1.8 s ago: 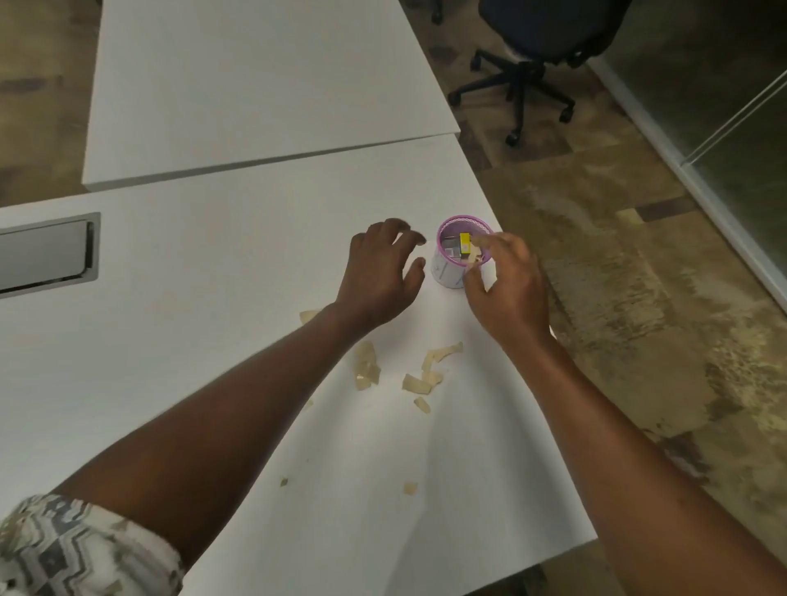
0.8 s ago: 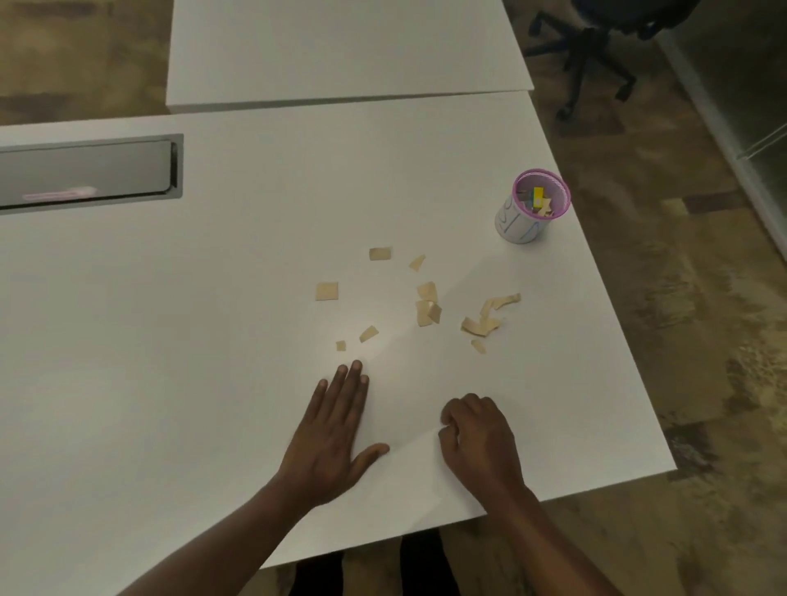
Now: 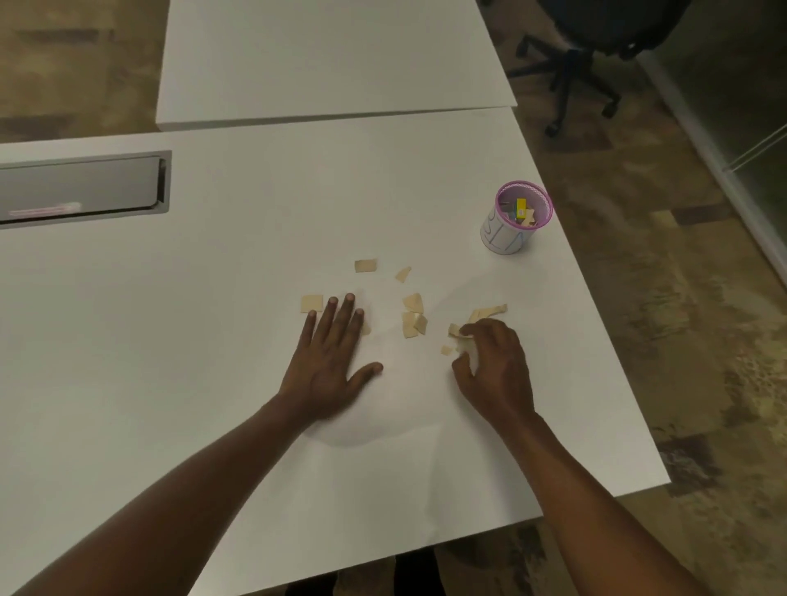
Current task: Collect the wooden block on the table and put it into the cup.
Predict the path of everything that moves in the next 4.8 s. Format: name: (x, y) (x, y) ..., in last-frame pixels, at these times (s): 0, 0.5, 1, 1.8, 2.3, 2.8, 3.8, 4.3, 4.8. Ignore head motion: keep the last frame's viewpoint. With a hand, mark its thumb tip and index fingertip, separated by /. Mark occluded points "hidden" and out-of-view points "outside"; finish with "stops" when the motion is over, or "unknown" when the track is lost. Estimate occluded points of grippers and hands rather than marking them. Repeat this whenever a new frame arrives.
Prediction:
bunch of thin wooden strips: (476, 320) (425, 319) (419, 323) (397, 317) (421, 309) (446, 300) (533, 207) (534, 202) (520, 208)
bunch of flat wooden chips: (414, 316) (414, 316) (414, 316) (402, 329) stops
square wooden chip: (311, 302) (374, 301) (383, 295) hidden hidden (386, 299) hidden hidden hidden
rectangular wooden chip: (365, 265) (365, 265) (365, 265) hidden hidden (382, 290) hidden hidden hidden
left hand: (374, 363)/(354, 309) (387, 320)/(358, 278) (386, 331)/(365, 290) (361, 337)/(381, 310) (367, 326)/(375, 333) (378, 295)/(384, 287) (522, 184)/(525, 189) unknown
right hand: (466, 357)/(466, 333) (427, 335)/(447, 296) (415, 349)/(448, 314) (416, 338)/(389, 314) (420, 335)/(411, 337) (446, 296)/(446, 288) (539, 172)/(542, 172) (531, 176)/(538, 180) (533, 185)/(532, 194)

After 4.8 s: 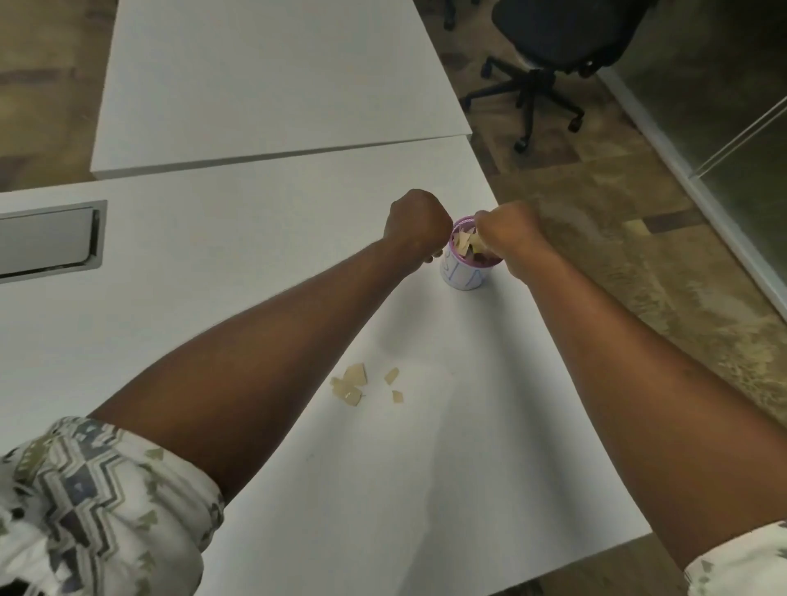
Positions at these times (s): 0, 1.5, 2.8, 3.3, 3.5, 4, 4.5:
bunch of flat wooden chips: (350, 383) hidden (349, 386) (344, 382) (326, 360) (296, 370) (333, 347)
triangular wooden chip: (392, 375) (392, 375) hidden hidden (386, 388) (402, 366) (420, 343)
small wooden chip: (397, 397) (397, 397) (397, 397) (387, 385) (385, 389) (402, 368) (420, 347)
left hand: (423, 225)/(436, 233) (335, 381)/(341, 384) (332, 386)/(351, 370) (331, 379)/(334, 380) (323, 359)/(318, 371) (294, 369)/(295, 383) (327, 352)/(346, 346)
right hand: (483, 220)/(485, 228) (400, 386)/(396, 386) (373, 321)/(364, 318) (403, 375)/(395, 373) (393, 392)/(392, 385) (415, 410)/(393, 401) (420, 347)/(419, 348)

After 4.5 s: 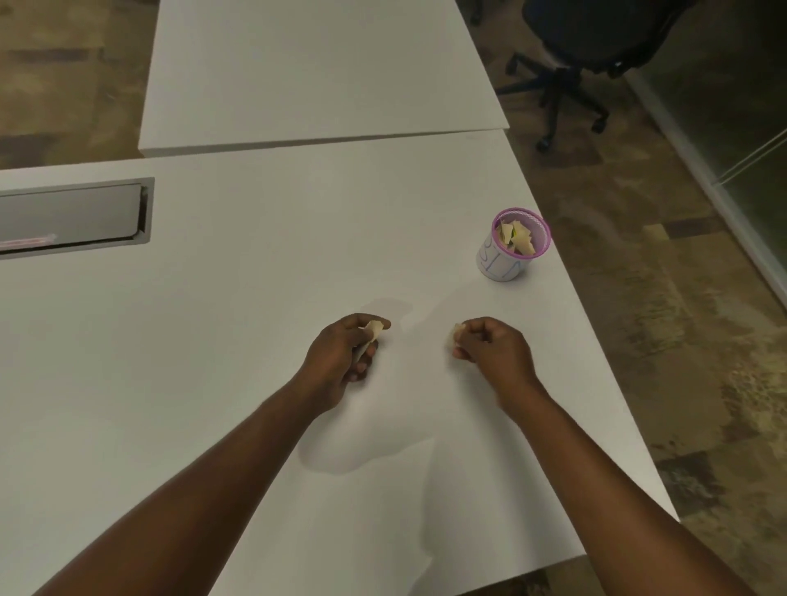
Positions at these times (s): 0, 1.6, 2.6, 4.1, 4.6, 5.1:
bunch of flat wooden chips: (373, 332) (510, 234) stops
left hand: (370, 335)/(388, 331) (543, 182)/(554, 186) (305, 405)/(313, 384) (308, 393)/(307, 394) (326, 401)/(337, 398) (391, 317)/(413, 315)
right hand: (459, 335)/(458, 335) (536, 218)/(535, 233) (371, 432)/(365, 425) (376, 427)/(380, 427) (409, 404)/(404, 403) (491, 379)/(493, 369)

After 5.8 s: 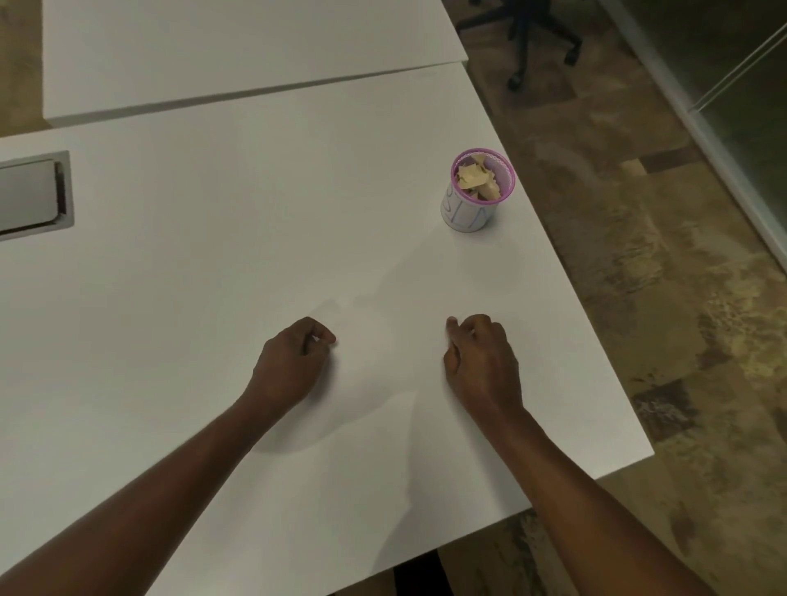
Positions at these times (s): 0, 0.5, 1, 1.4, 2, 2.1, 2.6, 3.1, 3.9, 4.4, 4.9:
left hand: (317, 341)/(331, 343) (295, 376)/(306, 379) (318, 408)/(322, 396) (323, 398)/(306, 399) (307, 393)/(303, 401) (307, 393)/(302, 402) (297, 394)/(294, 400) (284, 400)/(282, 406) (283, 401)/(282, 405) (298, 401)/(294, 397) (294, 411)/(297, 406)
right hand: (462, 349)/(455, 324) (372, 369)/(360, 344) (369, 377)/(352, 364) (368, 380)/(354, 366) (358, 373)/(356, 368) (361, 369)/(357, 370) (363, 365)/(358, 367) (354, 381)/(357, 377) (376, 378)/(365, 372) (370, 352)/(377, 355) (480, 209)/(481, 220)

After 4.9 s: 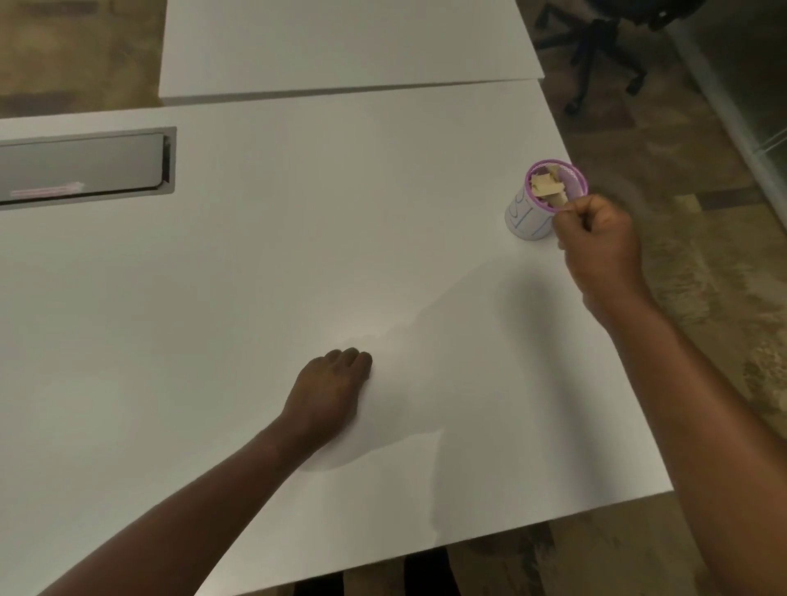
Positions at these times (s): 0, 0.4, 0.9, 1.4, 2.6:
left hand: (348, 389)/(353, 384) (349, 378)/(358, 379) (397, 287)/(392, 296) (539, 156)/(527, 166) (578, 150)/(574, 149)
right hand: (557, 217)/(556, 226) (555, 183)/(564, 193) (556, 181)/(560, 188) (564, 172)/(570, 186) (571, 172)/(575, 184)

